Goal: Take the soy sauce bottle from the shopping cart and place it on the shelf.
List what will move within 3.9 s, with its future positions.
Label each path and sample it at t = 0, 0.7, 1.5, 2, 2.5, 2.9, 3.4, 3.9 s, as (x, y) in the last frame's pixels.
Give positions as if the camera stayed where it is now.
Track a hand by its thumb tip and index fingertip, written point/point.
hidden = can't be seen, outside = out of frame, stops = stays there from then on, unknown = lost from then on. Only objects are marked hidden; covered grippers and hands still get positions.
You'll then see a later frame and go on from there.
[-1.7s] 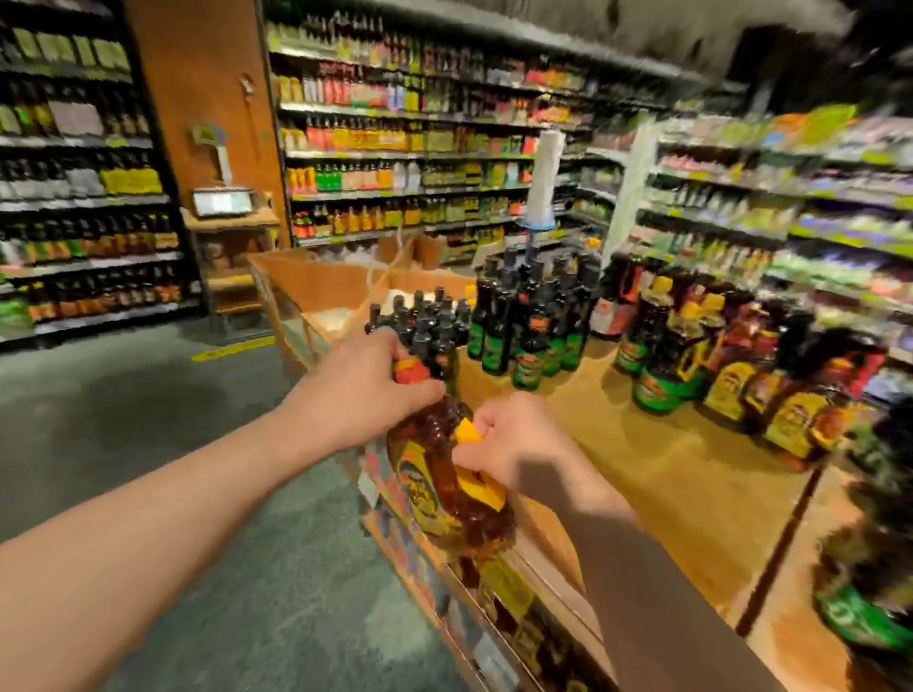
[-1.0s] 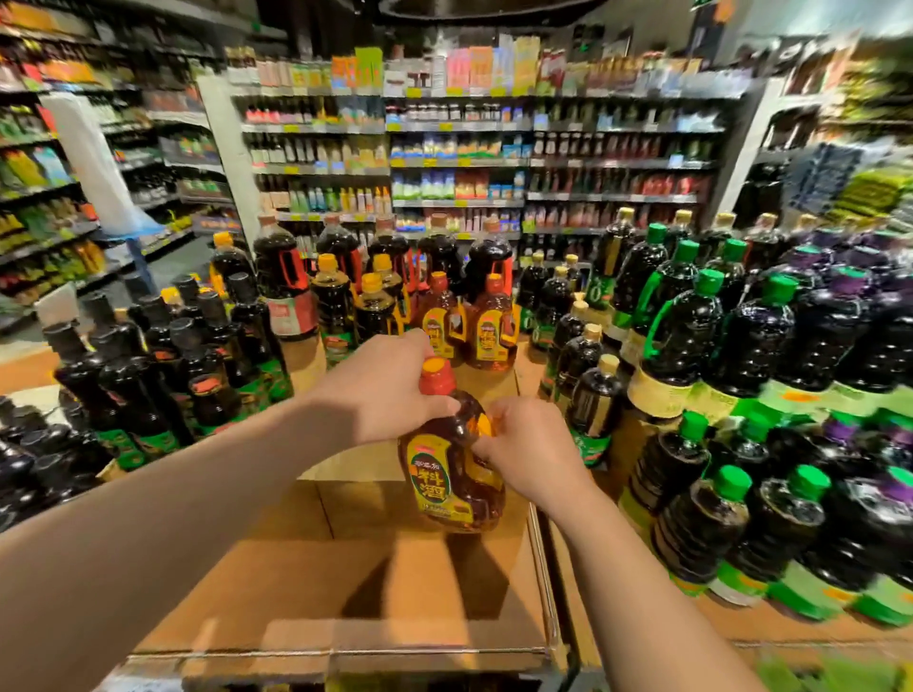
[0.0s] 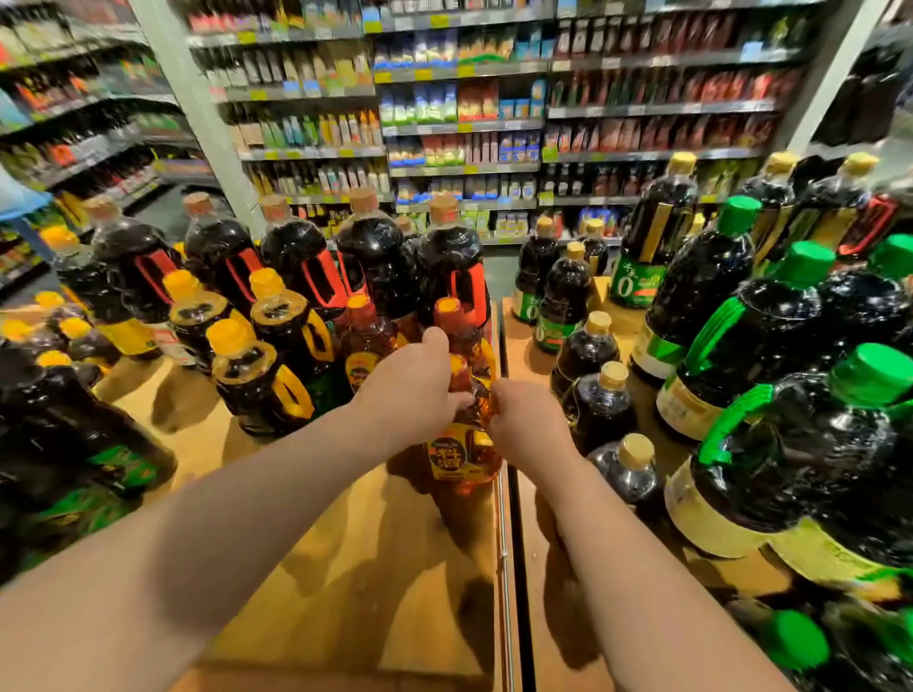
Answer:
left hand: (474, 385)/(441, 350) (463, 379)/(426, 328) unknown

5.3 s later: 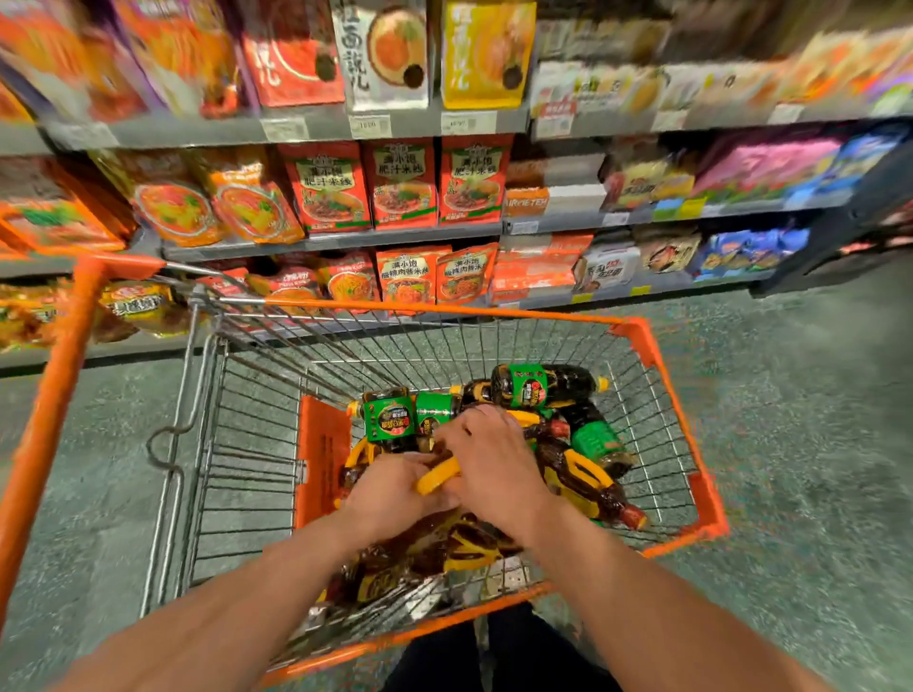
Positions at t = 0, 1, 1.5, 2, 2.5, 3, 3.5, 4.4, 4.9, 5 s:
amber bottle with red cap and yellow label: (432, 499) outside hidden hidden hidden hidden hidden hidden hidden hidden
right hand: (447, 470)/(446, 418) outside unknown

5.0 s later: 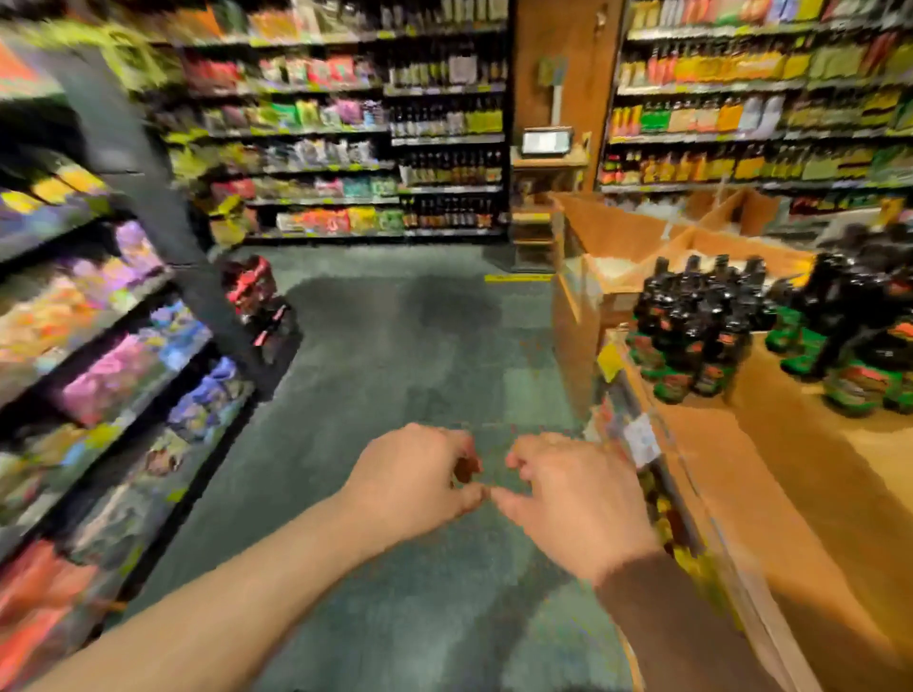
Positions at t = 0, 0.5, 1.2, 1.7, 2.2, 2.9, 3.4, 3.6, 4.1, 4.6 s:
left hand: (469, 488)/(453, 465) outside outside outside outside outside outside outside outside outside/(259, 646)
right hand: (456, 494)/(478, 462) outside outside outside outside outside outside outside outside outside/(271, 637)

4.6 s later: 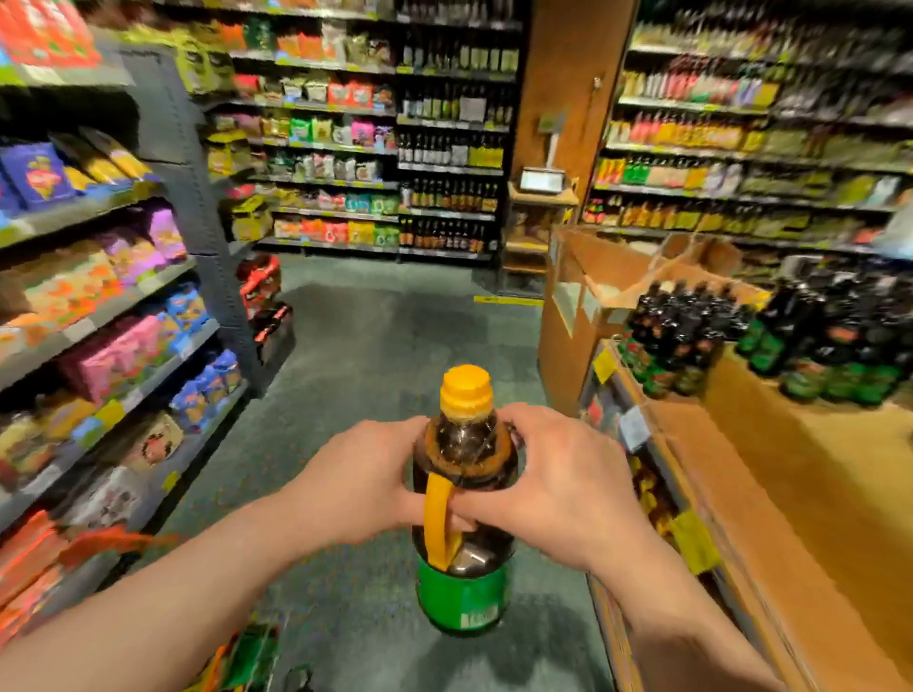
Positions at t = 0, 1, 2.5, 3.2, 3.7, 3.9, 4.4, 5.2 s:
dark soy sauce bottle with yellow cap and green label: (465, 507) (811, 391) (875, 357) outside outside outside outside hidden
left hand: (484, 528)/(458, 456) (828, 403)/(835, 378) outside outside outside outside outside (519, 280)/(493, 276)
right hand: (454, 504)/(490, 429) (805, 367)/(866, 394) (876, 363)/outside outside outside outside (901, 334)/outside (513, 284)/(509, 274)

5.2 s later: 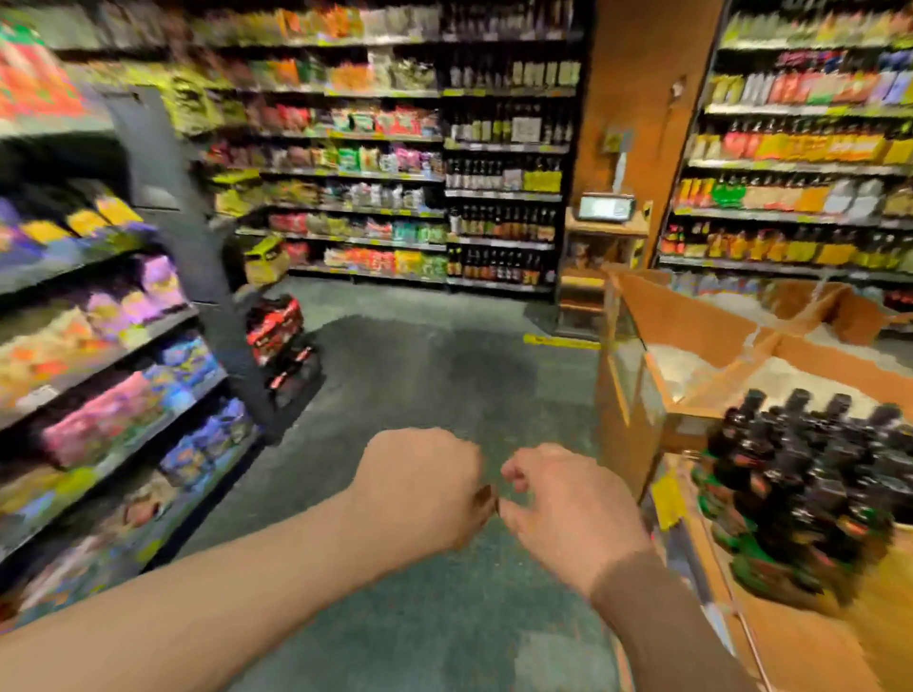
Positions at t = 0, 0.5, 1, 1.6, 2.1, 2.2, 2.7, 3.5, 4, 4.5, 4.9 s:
left hand: (483, 484)/(440, 462) outside outside unknown
right hand: (471, 489)/(476, 455) outside outside outside outside outside outside outside outside unknown

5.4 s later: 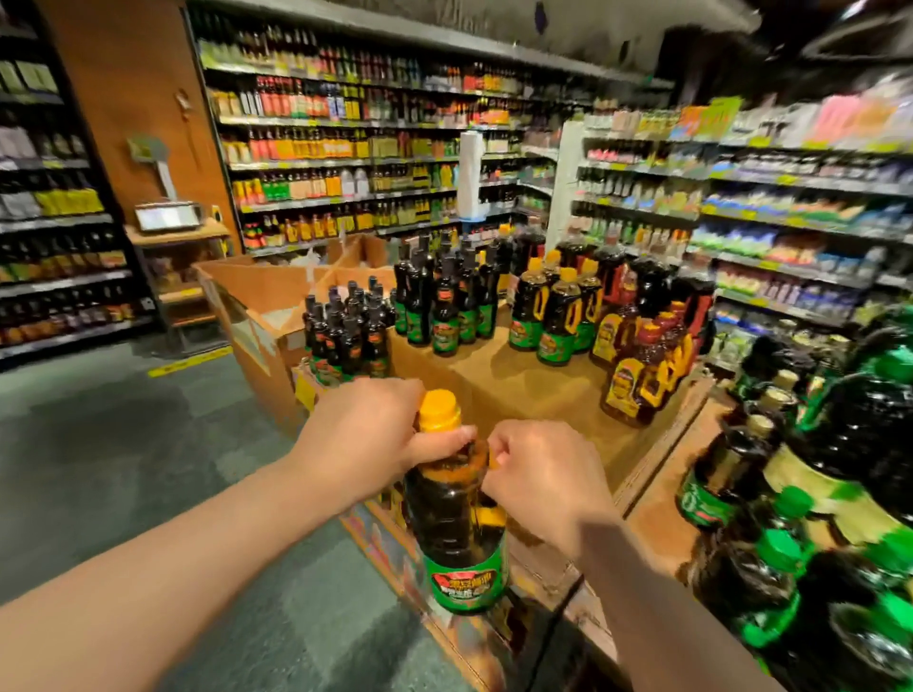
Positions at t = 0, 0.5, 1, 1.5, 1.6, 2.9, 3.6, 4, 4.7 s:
dark soy sauce bottle with yellow cap and green label: (455, 509) (504, 409) (484, 316) (511, 306) (513, 308) (506, 296) hidden hidden hidden
left hand: (477, 431)/(415, 416) (532, 367)/(493, 347) (514, 294)/(493, 278) (539, 289)/(526, 278) (541, 290)/(527, 281) (475, 346)/(450, 348) outside unknown
right hand: (500, 456)/(508, 461) (541, 393)/(556, 402) (517, 315)/(522, 321) (547, 311)/(545, 310) (550, 313)/(549, 313) (471, 351)/(472, 356) outside unknown

